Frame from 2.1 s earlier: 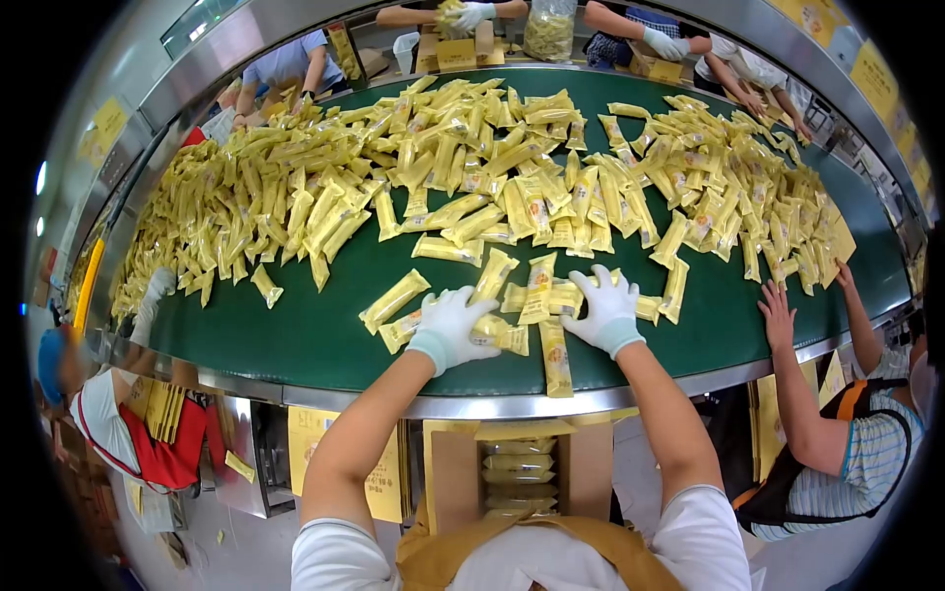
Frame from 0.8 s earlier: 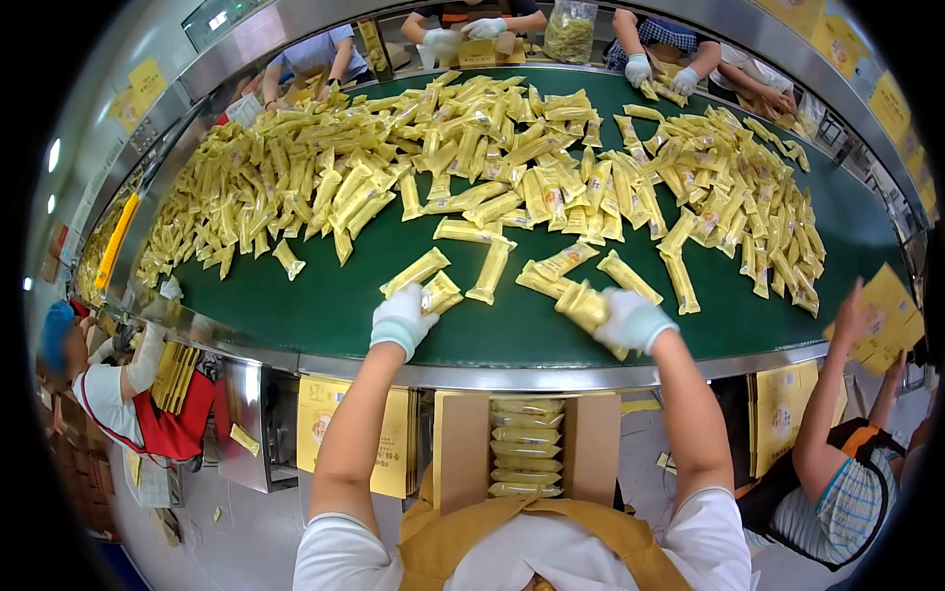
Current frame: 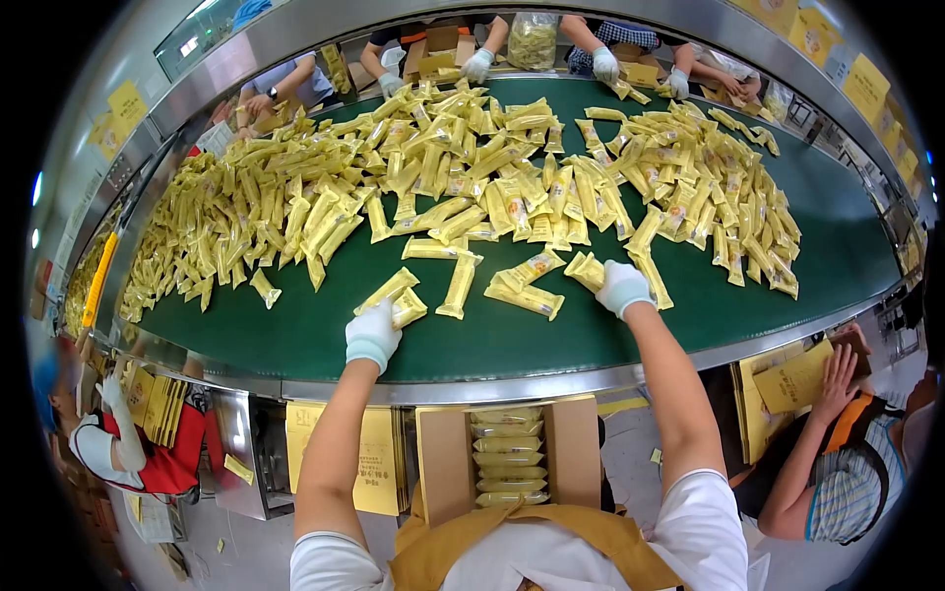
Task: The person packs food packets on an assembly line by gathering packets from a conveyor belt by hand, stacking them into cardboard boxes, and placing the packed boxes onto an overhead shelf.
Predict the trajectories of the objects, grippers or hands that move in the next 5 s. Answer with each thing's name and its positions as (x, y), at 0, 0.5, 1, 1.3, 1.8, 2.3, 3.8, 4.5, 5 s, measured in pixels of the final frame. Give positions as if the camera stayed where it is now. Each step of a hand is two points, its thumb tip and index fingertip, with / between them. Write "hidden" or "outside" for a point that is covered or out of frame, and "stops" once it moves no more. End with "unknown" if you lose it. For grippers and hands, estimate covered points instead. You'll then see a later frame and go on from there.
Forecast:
bunch of yellow food packets: (403, 309) (405, 307) (409, 329) (413, 327) (404, 327) (407, 312) (519, 446) (507, 433) (507, 433)
bunch of yellow food packets: (591, 273) (587, 266) (593, 296) (597, 307) (513, 309) (557, 334) (499, 505) (514, 479) (514, 479)
left hand: (395, 330)/(386, 312) (398, 333)/(387, 313) (430, 353)/(401, 312) (433, 351)/(395, 309) (428, 346)/(398, 303) (422, 345)/(398, 294) (524, 462)/(529, 412) (457, 382)/(484, 370) (503, 249)/(479, 218)
right hand: (599, 291)/(608, 274) (580, 285)/(601, 268) (579, 322)/(595, 274) (584, 331)/(608, 288) (497, 331)/(513, 299) (558, 370)/(555, 315) (515, 508)/(502, 486) (625, 308)/(618, 291) (574, 228)/(593, 202)

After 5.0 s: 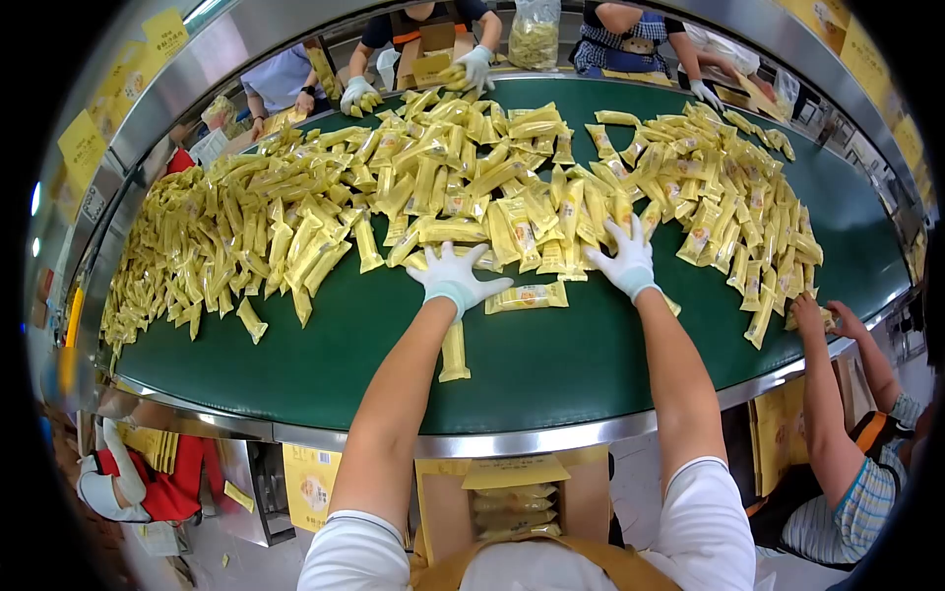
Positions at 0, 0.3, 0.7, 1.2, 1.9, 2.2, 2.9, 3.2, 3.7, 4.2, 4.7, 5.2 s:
yellow cardboard box: (514, 502) (514, 502) (514, 502) (514, 502) (514, 502) (514, 502) (514, 502) (514, 502) (514, 502) (514, 502) (522, 533) (528, 436)
bunch of yellow food packets: hidden hidden hidden (429, 327) (415, 337) (429, 351) (429, 383) (420, 383) (512, 527) (515, 508) (521, 546) (549, 442)
bunch of yellow food packets: hidden hidden (587, 343) (590, 339) (478, 364) (506, 360) (519, 392) (536, 444) (503, 551) (539, 564) (522, 586) (493, 472)
left hand: (508, 284)/(479, 245) (510, 340)/(501, 311) (465, 401)/(454, 342) (441, 345)/(417, 315) (423, 359)/(402, 339) (431, 369)/(412, 347) (436, 404)/(418, 362) (425, 405)/(401, 361) (512, 549)/(499, 489) (539, 574)/(536, 514) (473, 569)/(444, 540) (509, 531)/(437, 473)
right hand: (588, 255)/(609, 224) (569, 287)/(588, 253) (589, 418)/(586, 391) (598, 363)/(612, 327) (499, 348)/(482, 343) (530, 362)/(520, 344) (532, 425)/(518, 365) (543, 498)/(541, 406) (517, 556)/(490, 532) (566, 537)/(571, 516) (564, 506)/(556, 492) (613, 443)/(625, 443)

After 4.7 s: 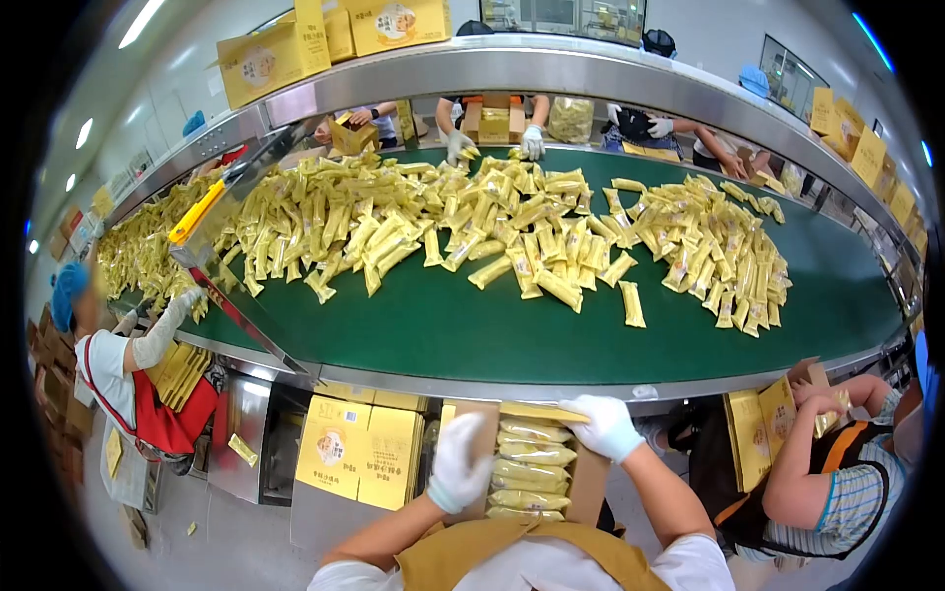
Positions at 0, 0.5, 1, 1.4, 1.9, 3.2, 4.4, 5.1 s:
yellow cardboard box: (529, 464) (540, 387) (500, 42) hidden hidden hidden hidden hidden
yellow cardboard box: hidden (523, 471) (523, 471) (523, 471) (523, 471) (520, 464) (568, 462) (523, 463)
bunch of yellow food packets: (533, 443) (558, 371) hidden hidden hidden hidden hidden hidden
bunch of yellow food packets: (529, 493) (514, 397) hidden hidden hidden hidden hidden hidden
loose pile of yellow food packets: (549, 259) (549, 259) (549, 259) (549, 259) (549, 261) (505, 311) stops
left hand: (494, 455)/(479, 416) (520, 453)/(469, 397) (432, 60)/(425, 49) (423, 52)/(406, 37) (492, 232)/(481, 225) (462, 426)/(431, 415) (490, 522)/(496, 507) (506, 452)/(518, 413)
right hand: (568, 420)/(562, 408) (604, 373)/(614, 383) (605, 32)/(589, 17) (532, 57)/(540, 30) (610, 236)/(610, 237) (579, 431)/(608, 421) (629, 438)/(628, 416) (556, 482)/(585, 418)

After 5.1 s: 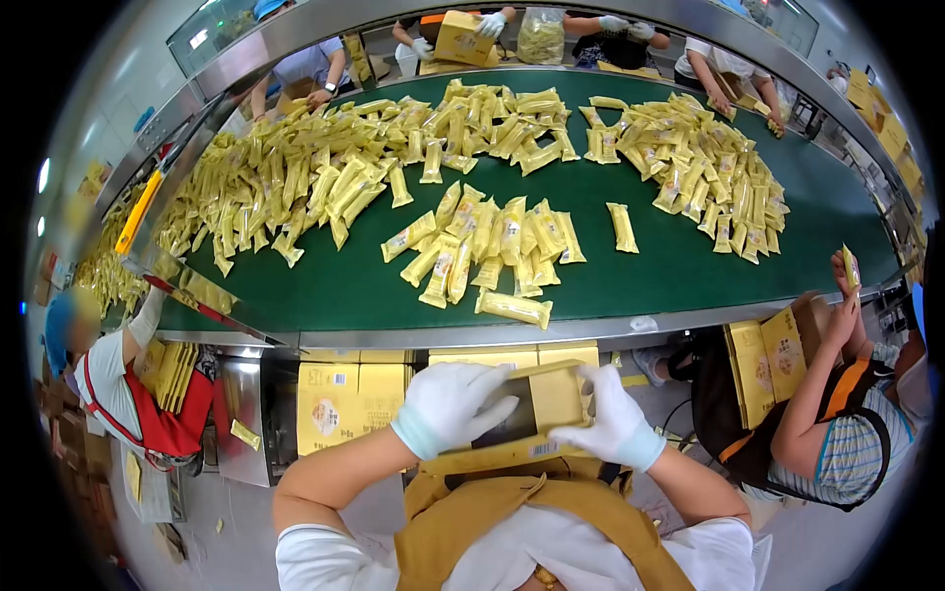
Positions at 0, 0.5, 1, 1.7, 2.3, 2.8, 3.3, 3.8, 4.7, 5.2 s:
yellow cardboard box: (517, 418) (535, 375) (550, 404) (522, 405) (492, 391) stops
bunch of yellow food packets: hidden hidden hidden hidden hidden (443, 248) (429, 274) (507, 244) (530, 321) (463, 284)
bunch of yellow food packets: hidden hidden hidden hidden hidden (542, 227) (575, 231) (563, 260) (563, 217) (542, 233)
left hand: (497, 412)/(505, 368) (500, 438)/(501, 339) (483, 390)/(521, 389) (473, 393)/(467, 379) (474, 300)/(459, 268) (472, 287)/(458, 251) (433, 299)/(429, 283) (507, 265)/(503, 242) (514, 322)/(528, 308) (449, 294)/(455, 277)
right hand: (554, 439)/(581, 365) (618, 349)/(618, 331) (615, 384)/(622, 349) (578, 378)/(589, 345) (522, 260)/(525, 233) (529, 258)/(523, 226) (578, 266)/(588, 251) (555, 294)/(568, 271) (560, 239)/(578, 229) (546, 255)/(557, 238)

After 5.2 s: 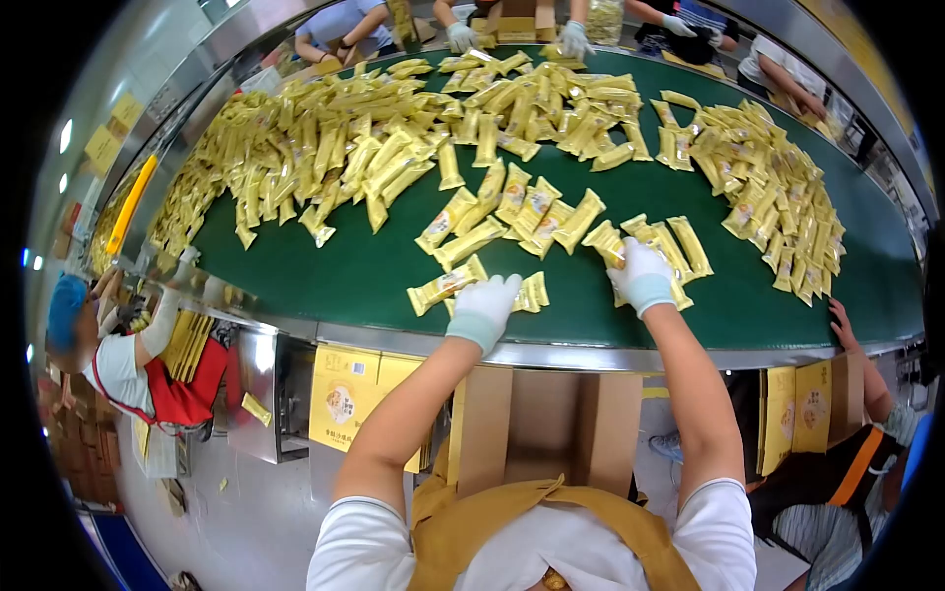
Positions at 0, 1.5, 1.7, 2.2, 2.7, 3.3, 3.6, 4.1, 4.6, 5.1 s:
bunch of yellow food packets: (517, 294) (447, 270) (461, 287) (474, 304) (447, 377) (536, 411) (533, 406) (524, 400) (500, 396) (500, 396)
bunch of yellow food packets: (611, 247) (648, 276) (639, 281) (613, 299) (526, 442) (505, 459) (502, 459) (495, 458) (497, 447) (497, 447)
left hand: (500, 304)/(508, 286) (472, 289)/(451, 265) (481, 312)/(454, 274) (487, 344)/(463, 288) (435, 408)/(471, 348) (539, 426)/(547, 395) (536, 422)/(543, 391) (516, 421)/(538, 391) (484, 301)/(496, 275) (507, 252)/(501, 205)
right hand: (612, 273)/(626, 255) (625, 290)/(665, 280) (613, 296)/(657, 278) (600, 339)/(629, 293) (557, 470)/(543, 438) (505, 485)/(507, 449) (502, 477)/(503, 439) (503, 466)/(493, 443) (675, 272)/(689, 248) (578, 242)/(597, 213)

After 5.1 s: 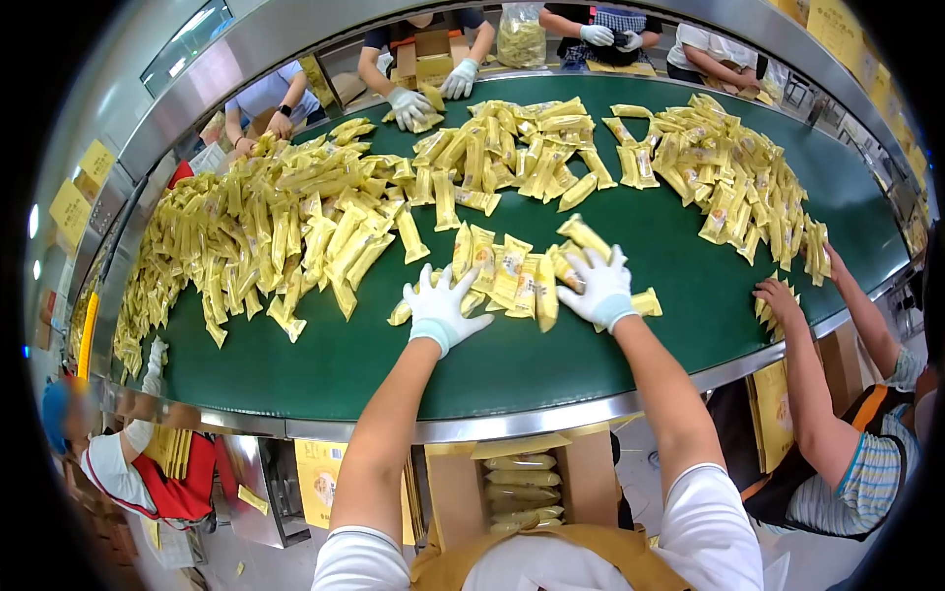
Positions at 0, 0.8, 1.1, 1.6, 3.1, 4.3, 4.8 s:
bunch of yellow food packets: (440, 301) (437, 397) (488, 304) (464, 309) (436, 366) (421, 355) (384, 470)
bunch of yellow food packets: (632, 307) (620, 379) (614, 359) (570, 344) (593, 331) (574, 336) (470, 527)
left hand: (488, 319)/(473, 271) (429, 415)/(428, 383) (485, 335)/(469, 295) (457, 340)/(443, 318) (445, 400)/(413, 339) (438, 390)/(391, 321) (395, 520)/(401, 439)
right hand: (560, 294)/(573, 258) (640, 374)/(623, 351) (614, 385)/(619, 355) (575, 372)/(585, 350) (585, 362)/(606, 309) (568, 374)/(594, 294) (499, 552)/(460, 494)

